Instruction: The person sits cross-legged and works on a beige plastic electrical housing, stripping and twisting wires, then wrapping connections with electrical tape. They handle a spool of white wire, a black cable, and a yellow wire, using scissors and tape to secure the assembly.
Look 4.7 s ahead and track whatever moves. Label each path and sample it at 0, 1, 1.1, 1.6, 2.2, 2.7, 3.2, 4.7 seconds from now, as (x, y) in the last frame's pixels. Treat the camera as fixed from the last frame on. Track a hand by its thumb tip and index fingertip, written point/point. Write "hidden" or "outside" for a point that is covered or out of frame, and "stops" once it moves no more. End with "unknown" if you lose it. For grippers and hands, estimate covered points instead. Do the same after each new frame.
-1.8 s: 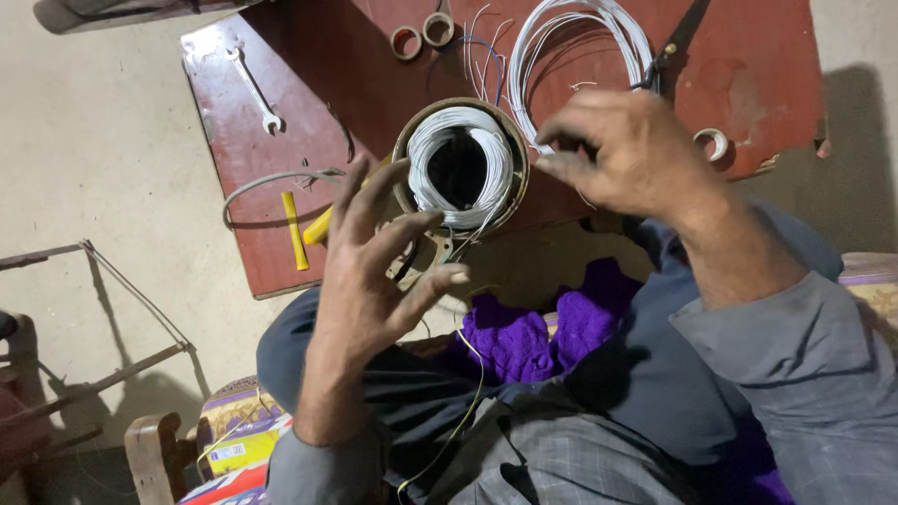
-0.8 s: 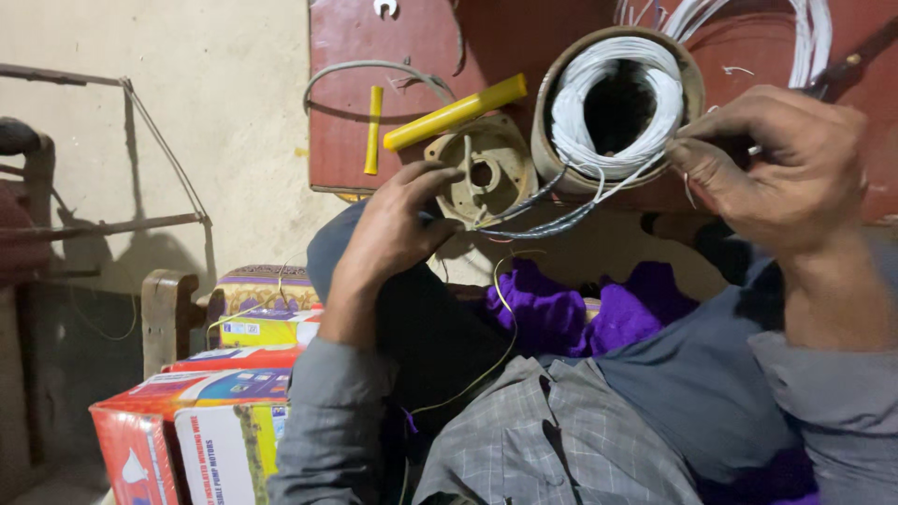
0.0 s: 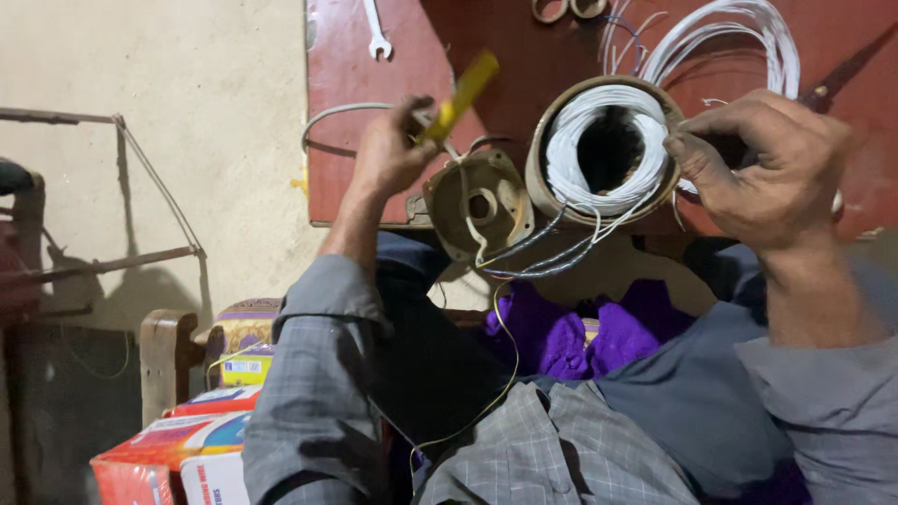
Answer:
large yellow tube: (457, 100) (483, 110) stops
beige motor end housing: (480, 205) (481, 205) (481, 205) (482, 199) (488, 190) (491, 185) (491, 187) (482, 206)
grey cable with taped leads: (358, 107) (358, 107) (358, 107) (358, 107) (392, 121) (415, 144) (415, 144) (401, 191)
left hand: (437, 145)/(429, 100) (453, 221)/(451, 197) (455, 220)/(453, 199) (427, 216)/(423, 206) (441, 150)/(431, 138) (442, 176)/(413, 153) (437, 175)/(417, 168) (387, 186)/(383, 181)
right hand: (668, 143)/(691, 132) (653, 198)/(673, 184) (651, 195)/(670, 181) (592, 295)/(595, 278) (454, 254)/(456, 214) (424, 219)/(444, 217) (427, 228)/(439, 219) (439, 235)/(441, 215)

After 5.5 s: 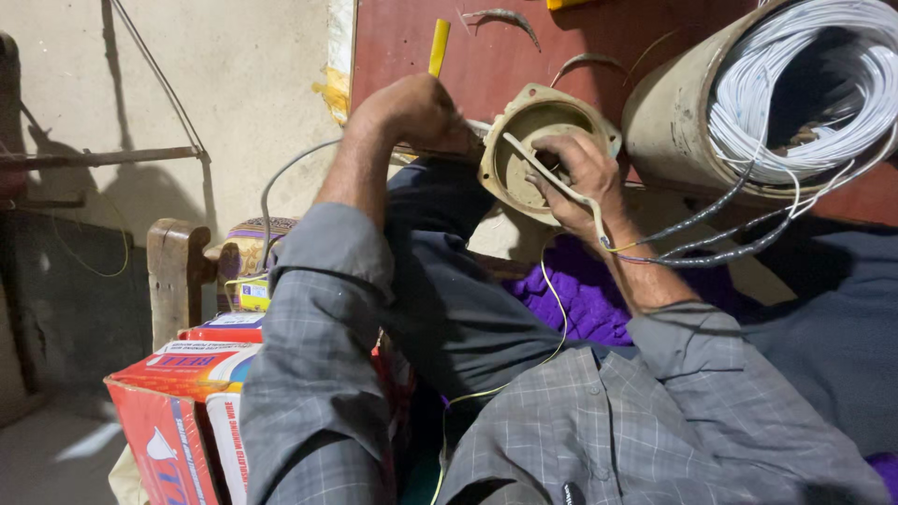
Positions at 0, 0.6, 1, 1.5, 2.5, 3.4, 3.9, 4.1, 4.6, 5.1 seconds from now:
beige motor end housing: (547, 154) (547, 147) (550, 156) (538, 239) (558, 307) (628, 331) (634, 342) (637, 345) (595, 331) (620, 320)
grey cable with taped leads: (477, 126) (476, 121) (479, 143) (507, 267) (577, 371) (621, 390) (616, 381) (611, 378) (637, 384) (646, 364)
left hand: (464, 126)/(447, 126) (464, 121)/(456, 113) (464, 137)/(460, 133) (480, 288)/(473, 284) (467, 382)/(467, 371) (501, 391)/(496, 386) (516, 386)/(516, 383) (522, 378)/(520, 374) (560, 389)/(562, 386) (473, 397)/(507, 362)
right hand: (529, 176)/(539, 147) (528, 188)/(540, 142) (518, 186)/(548, 139) (515, 261)/(551, 211) (566, 356)/(605, 232) (610, 377)/(708, 264) (610, 379)/(701, 261) (614, 382)/(703, 261) (598, 381)/(625, 243) (617, 369)/(660, 241)

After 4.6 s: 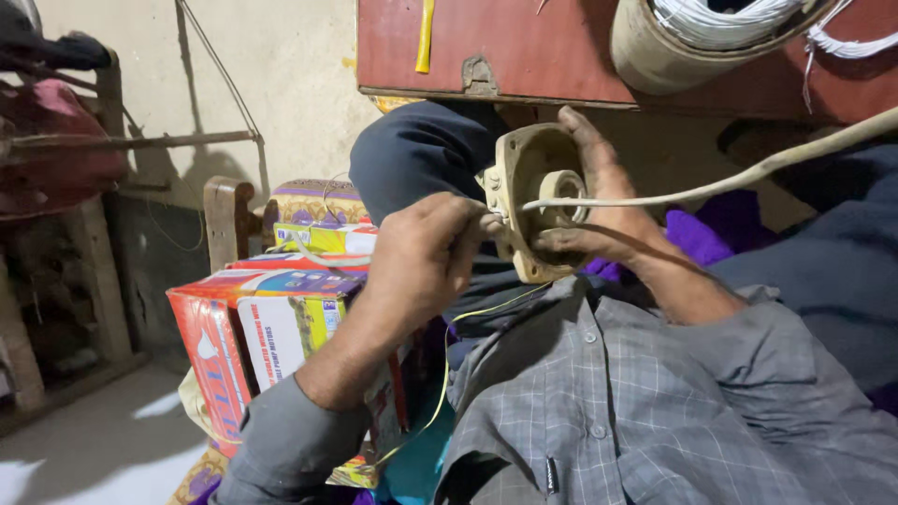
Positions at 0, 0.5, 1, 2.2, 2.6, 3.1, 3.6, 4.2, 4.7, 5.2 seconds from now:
beige motor end housing: (540, 201) (558, 182) (566, 189) (556, 194) (555, 198) (566, 184) (560, 192) (562, 189) (547, 209) (560, 191)
grey cable with taped leads: (540, 203) (548, 185) (547, 201) (547, 182) (552, 178) (558, 168) (562, 169) (564, 162) (557, 174) (569, 160)
left hand: (482, 225)/(481, 219) (406, 236)/(427, 194) (416, 248)/(428, 214) (456, 241)/(461, 226) (468, 243)/(474, 232) (471, 226)/(466, 205) (451, 244)/(454, 226) (444, 240)/(447, 216) (476, 245)/(480, 227) (440, 235)/(443, 219)
right hand: (542, 247)/(567, 113) (556, 229)/(594, 101) (547, 229)/(605, 103) (552, 236)/(586, 114) (548, 237)/(586, 116) (550, 226)/(609, 105) (555, 237)/(588, 112) (552, 230)/(603, 106) (541, 248)/(584, 123) (554, 228)/(616, 100)

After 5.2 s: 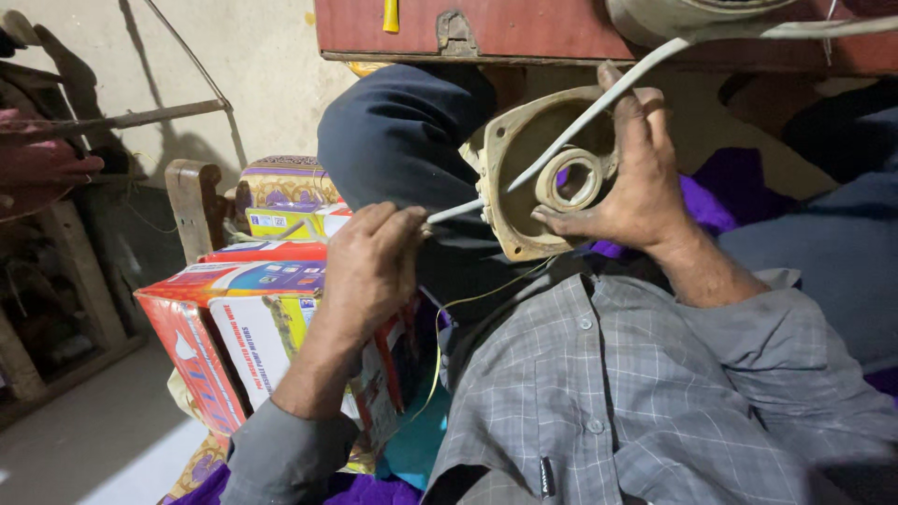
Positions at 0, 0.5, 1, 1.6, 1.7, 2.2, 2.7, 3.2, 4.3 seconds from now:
beige motor end housing: (550, 174) (536, 188) (575, 143) (556, 171) (549, 180) (528, 193) (500, 99) outside outside
grey cable with taped leads: (558, 142) (551, 152) (537, 140) (545, 143) (539, 148) (539, 145) (554, 30) outside outside
left hand: (418, 231)/(420, 214) (447, 237)/(448, 220) (427, 211)/(426, 189) (422, 239)/(424, 222) (418, 246)/(424, 229) (450, 239)/(456, 221) (454, 120)/(415, 86) outside (764, 174)/(771, 36)
right hand: (544, 214)/(612, 68) (533, 227)/(593, 84) (562, 198)/(633, 64) (551, 216)/(599, 71) (546, 221)/(588, 78) (527, 231)/(573, 88) (477, 140)/outside (472, 7)/outside outside

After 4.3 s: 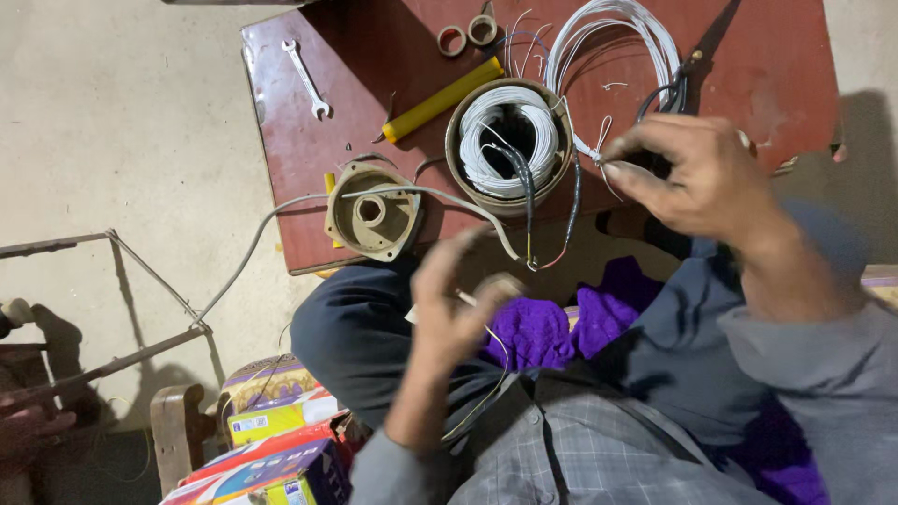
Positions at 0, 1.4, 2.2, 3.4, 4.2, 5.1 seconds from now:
grey cable with taped leads: (421, 189) (420, 177) (427, 179) (409, 184) (422, 194) (439, 201)
left hand: (515, 288)/(485, 233) (436, 221)/(448, 225) (452, 228)/(452, 202) (420, 215)/(438, 195) (443, 239)/(469, 221) (474, 251)/(466, 220)
right hand: (612, 172)/(617, 155) (482, 167)/(487, 121) (521, 149)/(503, 112) (511, 199)/(519, 167) (512, 208)/(509, 165) (563, 181)/(556, 141)

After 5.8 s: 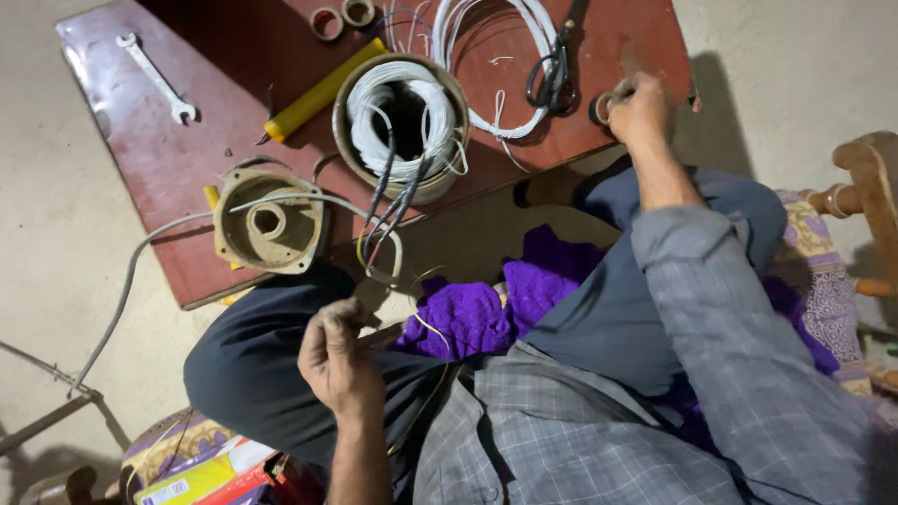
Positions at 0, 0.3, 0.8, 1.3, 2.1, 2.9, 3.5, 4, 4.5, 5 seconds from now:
grey cable with taped leads: (344, 205) (344, 205) (344, 205) (344, 205) (318, 205) (308, 212) (313, 214) (307, 218) stops
black electrical tape roll: (605, 109) (549, 220) (500, 341) (487, 362) (408, 261) (389, 277) (386, 282) (406, 298) (336, 268) (392, 286)
left hand: (333, 317)/(352, 302) (423, 328)/(417, 308) (486, 368)/(476, 336) (461, 369)/(452, 360) (383, 284)/(363, 253) (372, 295)/(363, 260) (374, 296)/(366, 265) (371, 303)/(335, 272) (379, 298)/(368, 283) (368, 296)/(364, 285)
right hand: (600, 87)/(608, 74) (554, 202)/(554, 187) (501, 317)/(512, 293) (483, 344)/(481, 321) (414, 237)/(400, 231) (389, 251)/(373, 238) (384, 254)/(372, 248) (414, 281)/(404, 270) (350, 288)/(357, 229) (402, 268)/(377, 261)

